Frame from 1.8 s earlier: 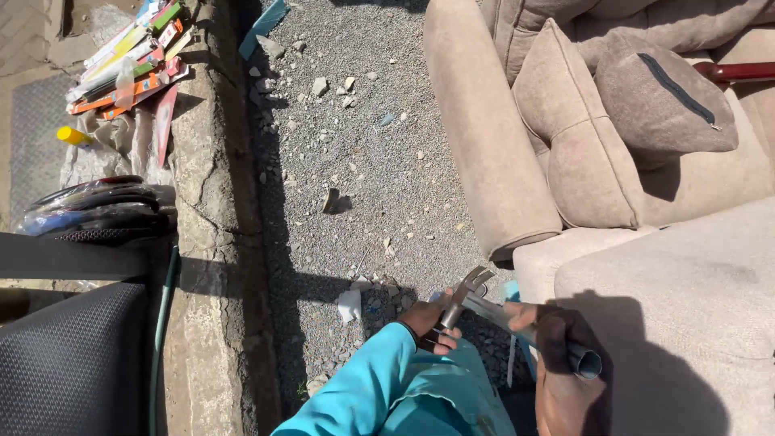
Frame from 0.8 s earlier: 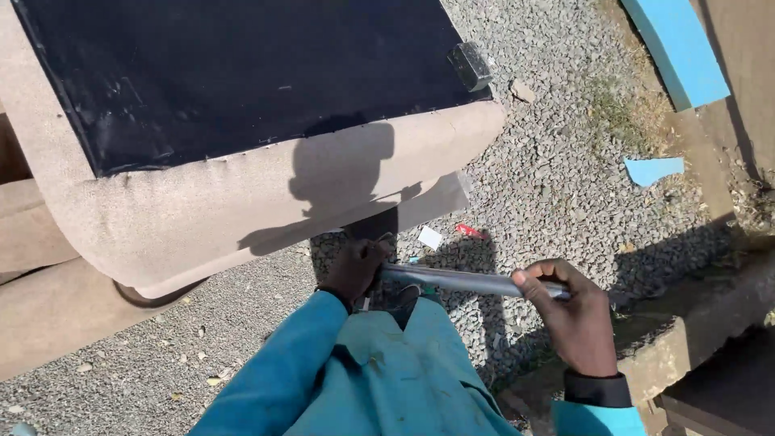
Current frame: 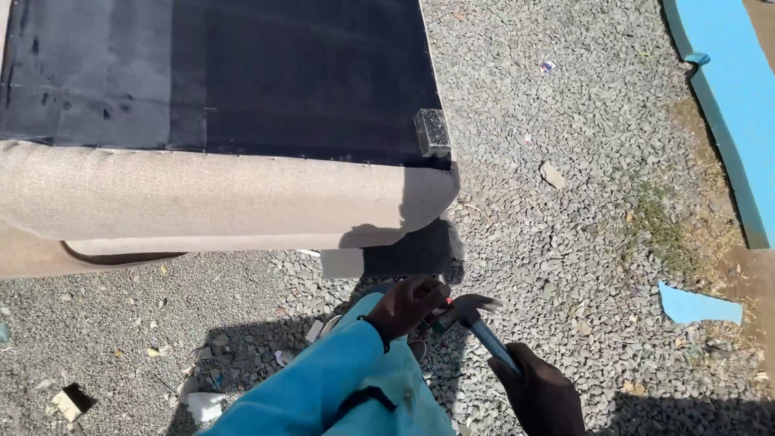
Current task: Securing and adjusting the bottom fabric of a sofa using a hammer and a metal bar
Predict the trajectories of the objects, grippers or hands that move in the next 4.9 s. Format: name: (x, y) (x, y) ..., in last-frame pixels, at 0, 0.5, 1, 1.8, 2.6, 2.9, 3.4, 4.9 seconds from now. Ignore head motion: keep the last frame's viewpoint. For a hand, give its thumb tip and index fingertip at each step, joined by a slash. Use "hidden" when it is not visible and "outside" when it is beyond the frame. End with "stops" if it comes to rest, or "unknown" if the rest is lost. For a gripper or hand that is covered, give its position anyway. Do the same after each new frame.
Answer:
steel claw hammer: (490, 342) (566, 217) (488, 74) (443, 113) (450, 102) (447, 103) (441, 46) (457, 95)
left hand: (446, 289)/(443, 289) (404, 186)/(368, 188) (356, 138)/(310, 146) (348, 116)/(309, 142) (348, 118)/(309, 144) (348, 118)/(310, 142) stops
right hand: (491, 363)/(505, 357) (544, 232)/(550, 250) (481, 78)/(486, 92) (448, 112)/(457, 124) (453, 102)/(470, 116) (465, 110)/(466, 112) (454, 53)/(467, 64) (488, 79)/(504, 92)

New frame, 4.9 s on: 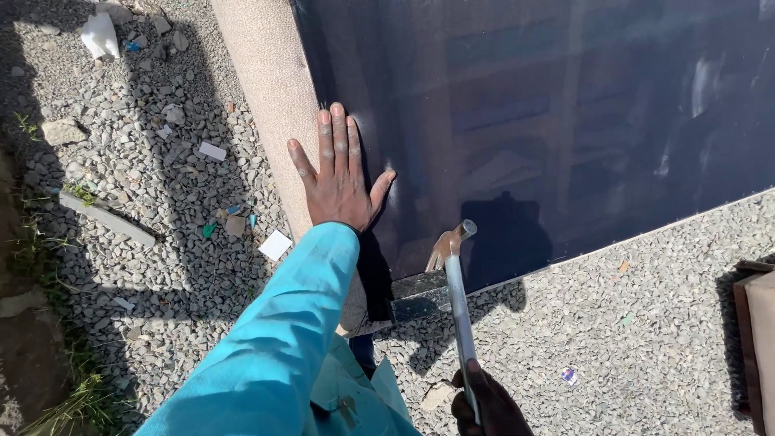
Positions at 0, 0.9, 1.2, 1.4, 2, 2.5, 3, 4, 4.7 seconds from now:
steel claw hammer: (460, 312) (538, 420) outside (520, 424) (289, 312) (191, 235) (409, 376) outside outside
black wooden sofa foot block: (419, 297) (431, 295) (424, 296) (414, 302) (209, 306) outside outside hidden hidden
left hand: (394, 169)/(349, 116) (432, 298)/(414, 232) (417, 313)/(400, 278) (406, 316)/(387, 269) (196, 307)/(216, 299) outside/(42, 41) (364, 259)/(337, 259) (623, 369)/(591, 358) outside

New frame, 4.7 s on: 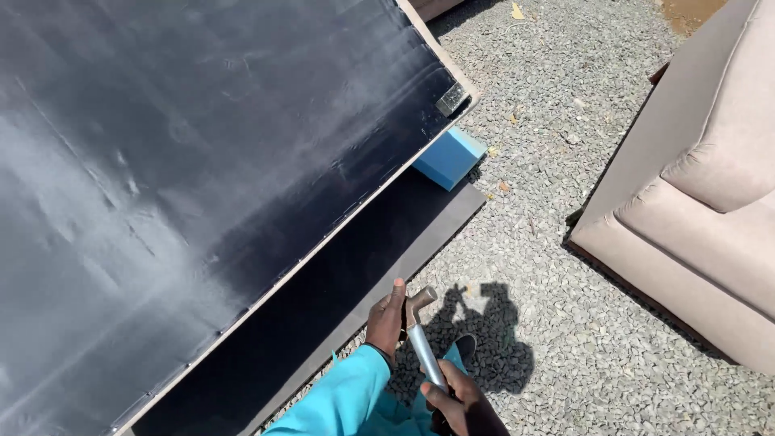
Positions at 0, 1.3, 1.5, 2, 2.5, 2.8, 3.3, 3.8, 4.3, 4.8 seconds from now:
steel claw hammer: (427, 357) (494, 81) (491, 63) (480, 97) (478, 64) (477, 92) (484, 44) (477, 99) (480, 12) (471, 92)
black wooden sofa foot block: (452, 99) (452, 99) (452, 99) (459, 114) (461, 117) (461, 115) (462, 113) (463, 110) (460, 113) (457, 107)
left hand: (402, 277)/(399, 311) (440, 96)/(446, 122) (438, 88)/(445, 119) (447, 112)/(446, 122) (448, 114)/(448, 128) (448, 116)/(448, 123) (448, 111)/(450, 120) (446, 99)/(451, 127) (447, 111)/(450, 127) (448, 109)/(452, 121)
right hand: (425, 378)/(421, 368) (509, 90)/(507, 97) (497, 71)/(496, 79) (482, 101)/(487, 114) (484, 70)/(484, 85) (482, 95)/(484, 111) (486, 42)/(492, 60) (480, 98)/(485, 113) (486, 8)/(485, 33) (483, 98)/(493, 114)

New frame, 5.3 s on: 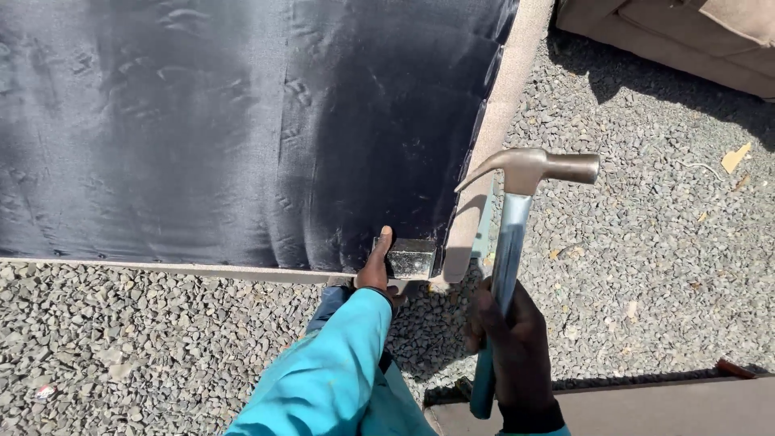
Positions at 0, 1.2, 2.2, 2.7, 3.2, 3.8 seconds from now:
steel claw hammer: (506, 257) (646, 52) (452, 298) (409, 353) (325, 392) outside
black wooden sofa foot block: (408, 259) (408, 262) (370, 294) (276, 375) outside outside
left hand: (389, 230)/(379, 264) (396, 248)/(368, 271) (353, 287)/(329, 278) (249, 362)/(274, 336) outside/(169, 406) outside
right hand: (475, 294)/(475, 298) outside/(638, 43) unknown

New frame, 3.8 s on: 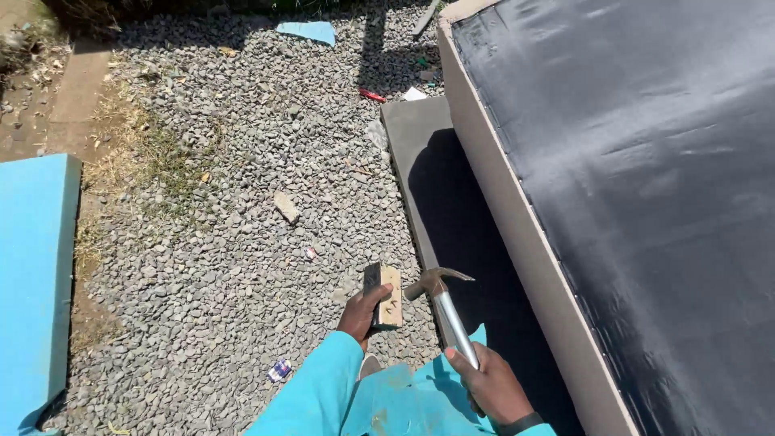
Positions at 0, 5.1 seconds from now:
left hand: (390, 286)/(393, 286) outside

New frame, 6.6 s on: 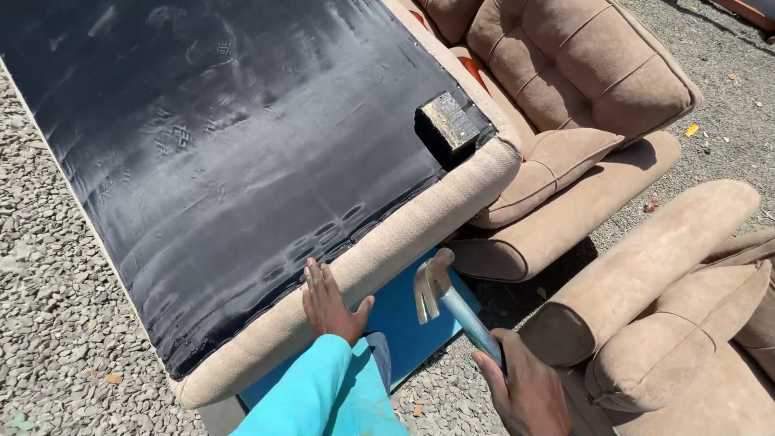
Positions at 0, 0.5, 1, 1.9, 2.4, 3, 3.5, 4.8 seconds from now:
steel claw hammer: (470, 322) (466, 228) (487, 223) (568, 124) (497, 162) (522, 168) (513, 177) (544, 153)
left hand: (371, 297)/(323, 264) (390, 273)/(344, 231) (395, 256)/(347, 228) (445, 159)/(420, 145) (408, 187)/(373, 185) (386, 194)/(373, 182) (373, 206)/(351, 200) (342, 233)/(325, 231)
right hand: (479, 355)/(489, 339) (460, 237)/(486, 236) (493, 230)/(495, 244) (562, 126)/(555, 139) (514, 180)/(491, 186) (518, 180)/(514, 182) (505, 192)/(508, 189) (539, 172)/(539, 174)

